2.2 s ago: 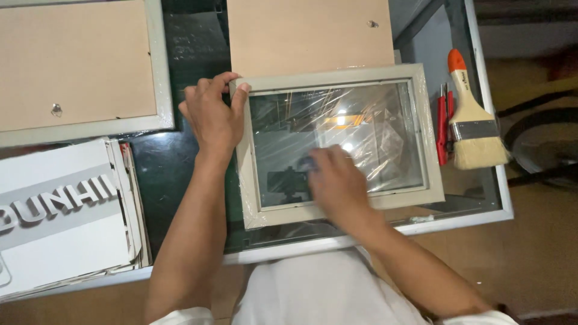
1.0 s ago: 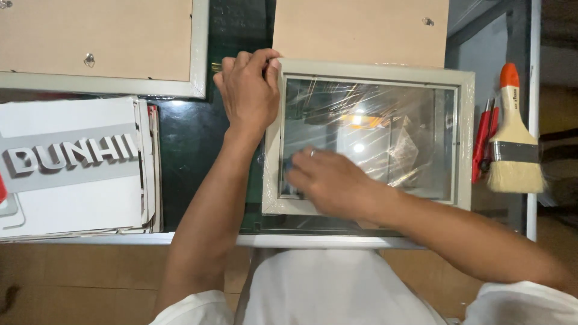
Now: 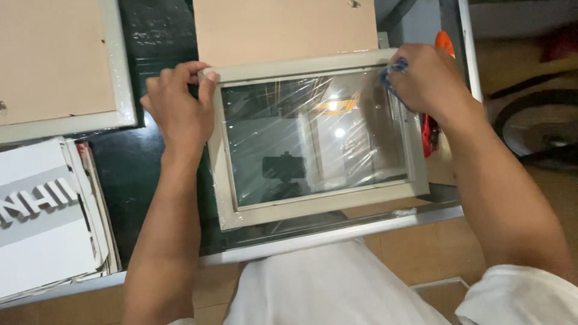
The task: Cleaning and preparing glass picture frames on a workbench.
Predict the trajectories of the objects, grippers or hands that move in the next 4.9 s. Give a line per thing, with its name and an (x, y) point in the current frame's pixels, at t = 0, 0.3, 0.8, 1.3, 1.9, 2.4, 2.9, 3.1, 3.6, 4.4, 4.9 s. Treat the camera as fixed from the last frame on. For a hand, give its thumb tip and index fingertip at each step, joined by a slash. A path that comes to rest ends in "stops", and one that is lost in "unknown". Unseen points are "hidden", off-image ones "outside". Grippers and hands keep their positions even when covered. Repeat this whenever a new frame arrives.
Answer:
blue cleaning cloth: (393, 72) (395, 147) (398, 153) (402, 159) (282, 156) (284, 147) (385, 121) (342, 125) (328, 115) (330, 98) (222, 104)
right hand: (398, 76)/(396, 70) (410, 159)/(397, 147) (260, 184)/(253, 181) (413, 158)/(400, 154) (294, 159)/(279, 153) (298, 147)/(279, 141) (390, 128)/(381, 118) (354, 128)/(340, 121) (334, 123)/(328, 111) (342, 110)/(330, 95) (238, 106)/(224, 90)

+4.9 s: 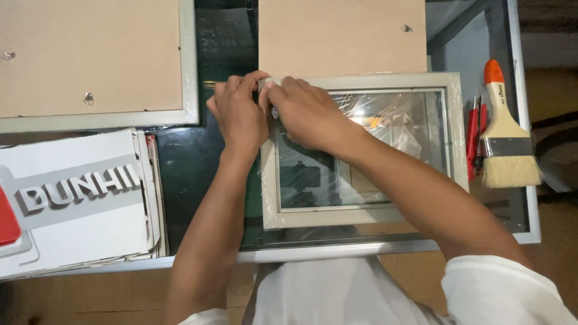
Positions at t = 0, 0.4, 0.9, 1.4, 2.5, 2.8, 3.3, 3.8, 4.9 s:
blue cleaning cloth: (275, 112) (289, 211) (275, 101) (436, 101) (333, 180) (425, 165) (304, 151) (369, 139) (287, 115)
right hand: (289, 116)/(279, 100) (299, 204)/(288, 199) (284, 105)/(283, 95) (436, 108)/(437, 99) (349, 183)/(335, 175) (441, 171)/(424, 162) (316, 155)/(306, 148) (379, 145)/(371, 137) (300, 121)/(288, 112)

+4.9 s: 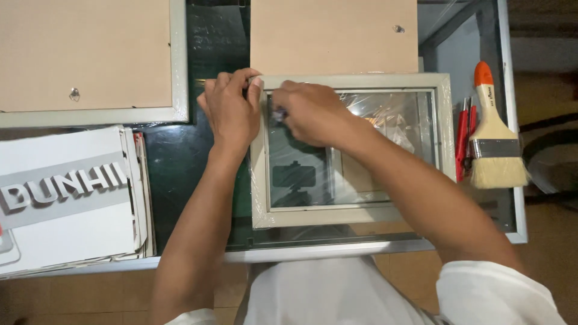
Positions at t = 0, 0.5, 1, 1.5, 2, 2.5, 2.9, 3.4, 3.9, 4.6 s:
blue cleaning cloth: (279, 115) (346, 105) (398, 116) (267, 138) (382, 133) (392, 141) (283, 152) (395, 145) (354, 149) (305, 155)
right hand: (292, 120)/(280, 111) (361, 113)/(347, 100) (406, 125)/(395, 111) (282, 141)/(266, 130) (391, 141)/(381, 131) (396, 154)/(388, 144) (291, 156)/(281, 146) (389, 154)/(398, 139) (352, 159)/(358, 145) (307, 165)/(311, 149)

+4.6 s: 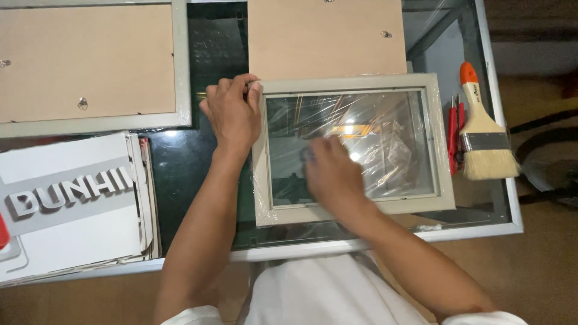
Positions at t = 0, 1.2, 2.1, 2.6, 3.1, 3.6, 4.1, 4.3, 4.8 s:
blue cleaning cloth: (307, 155) (276, 125) (268, 109) (278, 128) (413, 96) (404, 180) (350, 186) (428, 177) (293, 190)
right hand: (309, 165)/(313, 149) (282, 129)/(284, 119) (271, 115)/(274, 107) (283, 138)/(282, 127) (411, 103)/(413, 99) (412, 189)/(398, 177) (362, 188)/(345, 181) (435, 185)/(420, 173) (306, 191)/(290, 185)

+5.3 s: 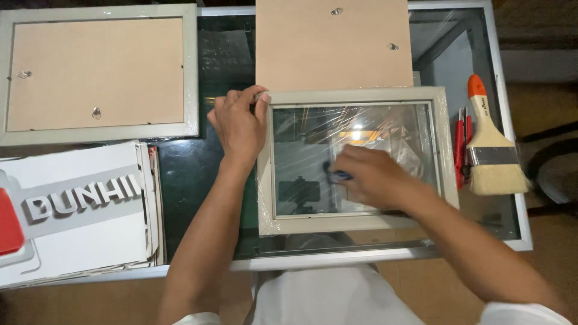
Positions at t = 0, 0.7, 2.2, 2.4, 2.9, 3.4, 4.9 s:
blue cleaning cloth: (339, 174) (295, 136) hidden (353, 111) (381, 112) (410, 112) hidden
right hand: (340, 181)/(338, 173) (298, 141)/(302, 132) (276, 123)/(281, 115) (353, 115)/(359, 109) (277, 123)/(283, 112) (404, 118)/(417, 113) (351, 131)/(362, 119)

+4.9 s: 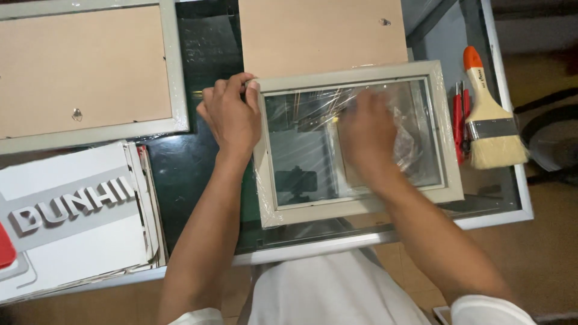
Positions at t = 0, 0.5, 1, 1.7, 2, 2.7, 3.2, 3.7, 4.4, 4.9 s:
blue cleaning cloth: hidden (423, 115) (332, 133) (376, 135) (330, 133) (324, 136) (320, 137) (287, 101) (287, 110) (287, 116)
left hand: (256, 87)/(252, 81) (255, 86)/(253, 81) (255, 86)/(253, 82) (255, 85)/(252, 81) (256, 85)/(252, 81) (256, 85)/(253, 80) (270, 95)/(255, 66) (296, 111)/(269, 97) (420, 101)/(412, 83) (289, 123)/(270, 116)
right hand: (348, 115)/(359, 102) (422, 122)/(431, 113) (337, 143)/(339, 134) (375, 136)/(380, 132) (334, 144)/(338, 133) (284, 141)/(284, 132) (374, 100)/(370, 87) (407, 82)/(398, 68) (418, 78)/(406, 63) (417, 77)/(406, 62)

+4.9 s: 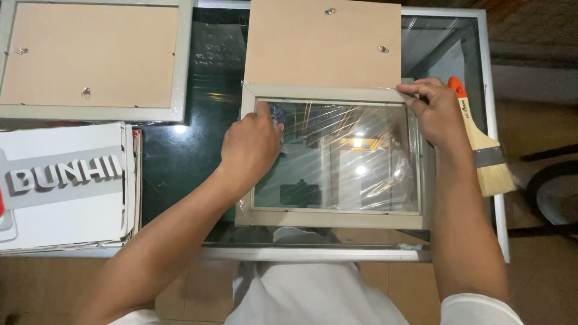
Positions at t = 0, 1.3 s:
blue cleaning cloth: (277, 122) (378, 130)
left hand: (277, 128)/(260, 119) (376, 144)/(369, 137)

